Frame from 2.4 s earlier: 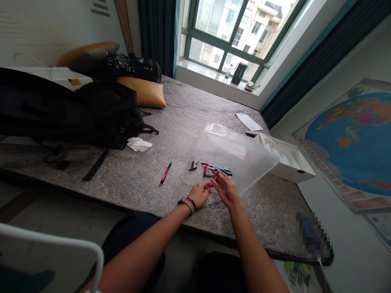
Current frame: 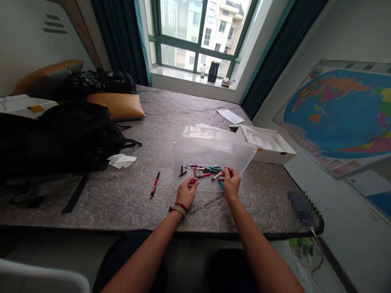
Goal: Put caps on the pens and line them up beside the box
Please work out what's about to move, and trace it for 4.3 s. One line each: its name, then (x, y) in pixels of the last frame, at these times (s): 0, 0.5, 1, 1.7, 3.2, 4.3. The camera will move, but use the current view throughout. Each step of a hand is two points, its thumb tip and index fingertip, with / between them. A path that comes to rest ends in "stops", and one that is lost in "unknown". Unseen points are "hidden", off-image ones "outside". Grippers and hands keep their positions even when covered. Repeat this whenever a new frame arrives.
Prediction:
red pen being assembled: (192, 183) (192, 181) (193, 181) (197, 184) (189, 177) (195, 192)
left hand: (199, 183)/(199, 181) (197, 181)/(197, 179) (199, 182)/(199, 180) (201, 185)/(203, 183) (193, 178)/(195, 176) (199, 189)/(200, 200)
right hand: (226, 168)/(225, 168) (219, 176)/(219, 175) (213, 172)/(211, 171) (197, 167)/(195, 167) (185, 166)/(186, 168) (209, 180)/(199, 185)

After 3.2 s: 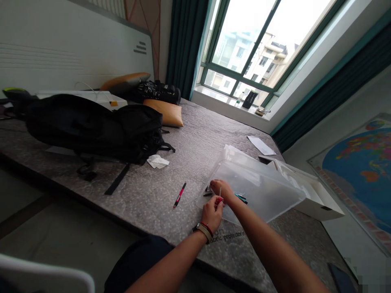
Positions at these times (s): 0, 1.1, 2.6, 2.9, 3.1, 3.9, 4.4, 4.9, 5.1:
red pen being assembled: (218, 200) (225, 220) (253, 248) (260, 260) (262, 264) (243, 238) (248, 257) (243, 242) (240, 233)
left hand: (223, 203)/(225, 202) (232, 219)/(228, 231) (268, 252)/(269, 261) (276, 266)/(276, 275) (279, 274)/(280, 284) (255, 241)/(254, 249) (264, 273)/(266, 278) (258, 257)/(259, 261) (251, 242)/(252, 241)
right hand: (212, 186)/(211, 188) (241, 213)/(228, 214) unknown

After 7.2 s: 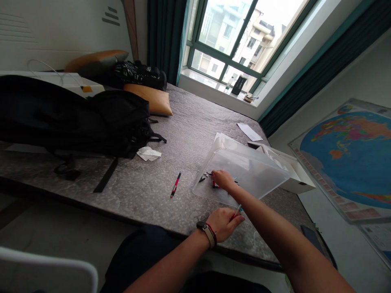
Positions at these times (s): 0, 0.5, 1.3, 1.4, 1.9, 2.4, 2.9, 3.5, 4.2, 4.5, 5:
red pen being assembled: (236, 214) (234, 212) (217, 193) (217, 197) (231, 206) (232, 208) (230, 207) (232, 209) (234, 204) (233, 202) (230, 205)
black pen grip piece: hidden hidden (235, 194) (236, 202) (246, 201) (245, 203) (238, 207) (240, 208) (237, 202) (239, 199) (236, 204)
left hand: (244, 218)/(238, 225) (243, 214)/(236, 224) (225, 192)/(224, 196) (227, 197)/(224, 196) (234, 206)/(233, 213) (236, 208)/(234, 214) (232, 211)/(236, 206) (238, 216)/(238, 203) (235, 201)/(236, 209) (234, 204)/(235, 199) (231, 209)/(231, 201)
right hand: (213, 177)/(213, 176) (216, 178)/(215, 176) (239, 199)/(238, 195) (239, 204)/(239, 201) (255, 205)/(250, 199) (251, 206)/(248, 198) (243, 208)/(241, 201) (241, 207)/(240, 209) (242, 203)/(238, 195) (242, 197)/(242, 195) (239, 198)/(238, 199)

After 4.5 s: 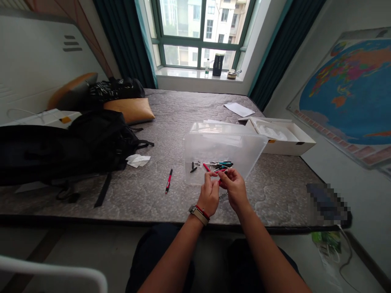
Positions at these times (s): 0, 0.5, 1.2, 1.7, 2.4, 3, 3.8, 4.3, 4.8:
red pen being assembled: (216, 181) (216, 185) (215, 180) (213, 182) (220, 185) (219, 181) (208, 171) (210, 174) (215, 180)
black pen grip piece: (221, 177) (221, 182) (219, 174) (217, 178) (221, 176) (220, 174) (208, 164) (210, 166) (220, 175)
left hand: (217, 182)/(218, 177) (219, 188)/(218, 181) (217, 183)/(215, 180) (217, 185)/(216, 183) (225, 186)/(223, 187) (223, 184)/(224, 182) (212, 174)/(213, 172) (215, 176)/(216, 174) (219, 184)/(220, 181)
right hand: (221, 173)/(224, 172) (222, 175)/(223, 176) (222, 174)/(218, 170) (220, 175)/(220, 174) (222, 177)/(221, 174) (218, 168)/(216, 170) (201, 164)/(199, 166) (217, 170)/(217, 168) (228, 168)/(228, 165)

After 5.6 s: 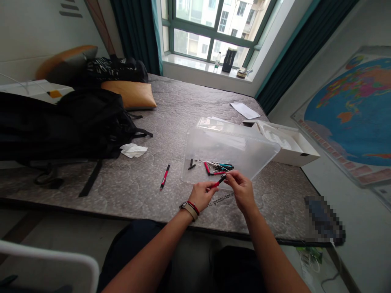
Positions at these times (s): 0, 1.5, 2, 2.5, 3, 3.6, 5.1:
red pen being assembled: (216, 184) (215, 186) (216, 185) (216, 185) (216, 185) (215, 186) (205, 183)
black pen grip piece: (222, 179) (221, 181) (222, 180) (221, 180) (221, 180) (220, 182) (196, 182)
left hand: (218, 188)/(221, 185) (217, 190)/(220, 185) (218, 189)/(221, 185) (218, 190)/(221, 185) (218, 190)/(221, 186) (218, 190)/(220, 187) (209, 179)/(210, 182)

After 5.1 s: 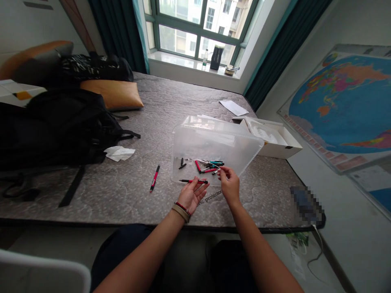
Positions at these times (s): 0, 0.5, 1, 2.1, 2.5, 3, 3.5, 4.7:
red pen being assembled: (195, 181) (196, 181) (209, 192) (207, 188) (207, 188) (209, 192) (208, 192) (198, 182)
black pen grip piece: (186, 181) (188, 180) hidden (205, 182) (205, 181) (209, 187) (208, 186) (190, 176)
left hand: (198, 177)/(200, 180) (195, 176)/(200, 179) (208, 191)/(214, 190) (214, 188)/(215, 190) (213, 189)/(214, 192) (214, 195)/(216, 196) (213, 195)/(215, 195) (202, 178)/(205, 180)
right hand: (219, 171)/(218, 168) (215, 172)/(214, 171) (218, 169)/(216, 165) (205, 165)/(204, 164) (201, 165)/(199, 165) (203, 165)/(199, 164) (213, 161)/(210, 160) (216, 163)/(212, 160)

